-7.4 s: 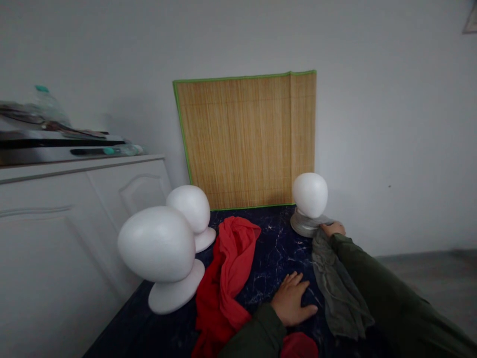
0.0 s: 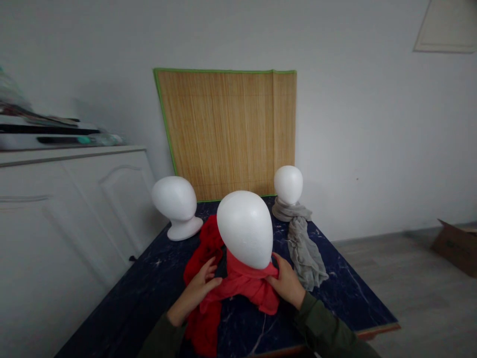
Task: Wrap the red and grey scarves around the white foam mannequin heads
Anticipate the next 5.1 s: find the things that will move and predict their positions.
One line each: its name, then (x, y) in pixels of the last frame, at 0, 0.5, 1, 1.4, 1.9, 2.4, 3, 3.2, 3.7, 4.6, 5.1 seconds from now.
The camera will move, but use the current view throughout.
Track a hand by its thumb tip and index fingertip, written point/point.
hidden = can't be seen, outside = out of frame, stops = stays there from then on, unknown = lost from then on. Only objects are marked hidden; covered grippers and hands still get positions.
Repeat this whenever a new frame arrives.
white foam mannequin head: (245, 230) (254, 228) (299, 203) (295, 201) (288, 200) stops
coral red scarf: (248, 283) (263, 280) (301, 242) (297, 241) stops
deep red scarf: (201, 266) (201, 266) (201, 266) (201, 266) (215, 253) (237, 263) (240, 265) (226, 265) (239, 272) (271, 242) (256, 266)
left hand: (221, 277)/(218, 259) (255, 282)/(232, 248) unknown
right hand: (267, 275)/(269, 255) (275, 288)/(271, 259) (305, 241)/(304, 231) (303, 243)/(309, 228) (264, 262)/(259, 258) unknown

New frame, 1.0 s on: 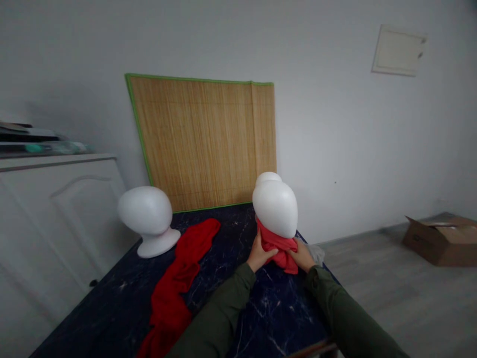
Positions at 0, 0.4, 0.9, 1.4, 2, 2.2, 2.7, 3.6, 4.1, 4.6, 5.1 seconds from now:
white foam mannequin head: (276, 210) (271, 209) (257, 209) stops
deep red scarf: (175, 283) (175, 283) (189, 270) (212, 280) (212, 282) (192, 284) (204, 292) (241, 254) (227, 282) (213, 298) (224, 272)
right hand: (285, 247)/(285, 237) (284, 250)/(290, 234) (242, 274)/(238, 271) unknown

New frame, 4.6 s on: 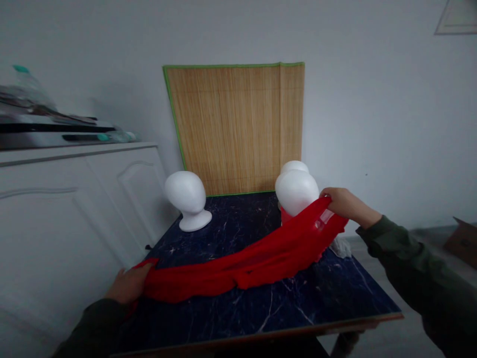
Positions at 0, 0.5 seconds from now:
deep red scarf: (250, 266) (281, 235)
left hand: (146, 281)/(156, 266) (304, 268)/(299, 230)
right hand: (330, 203)/(320, 202) (272, 201)/(266, 196)

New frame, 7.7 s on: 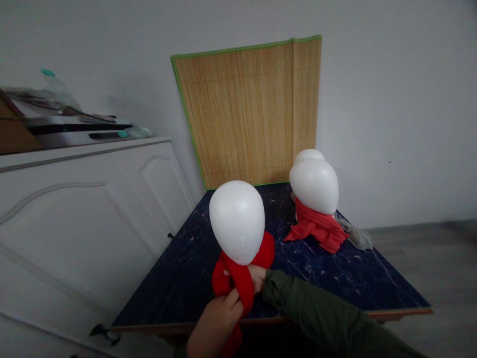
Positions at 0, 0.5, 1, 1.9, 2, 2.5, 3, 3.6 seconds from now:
white foam mannequin head: (238, 222) (238, 222) (238, 222) (297, 228) (320, 235) (338, 233) (343, 234) (343, 234)
deep red scarf: (238, 280) (234, 281) (227, 270) (309, 290) (331, 294) (334, 287) (326, 282) (326, 282)
left hand: (231, 308)/(245, 309) (216, 281)/(216, 272) unknown

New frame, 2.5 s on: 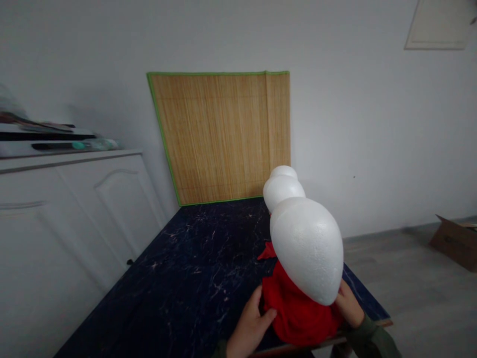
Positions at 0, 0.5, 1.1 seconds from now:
left hand: (275, 308)/(271, 283) (227, 307)/(231, 293) (227, 312)/(234, 296)

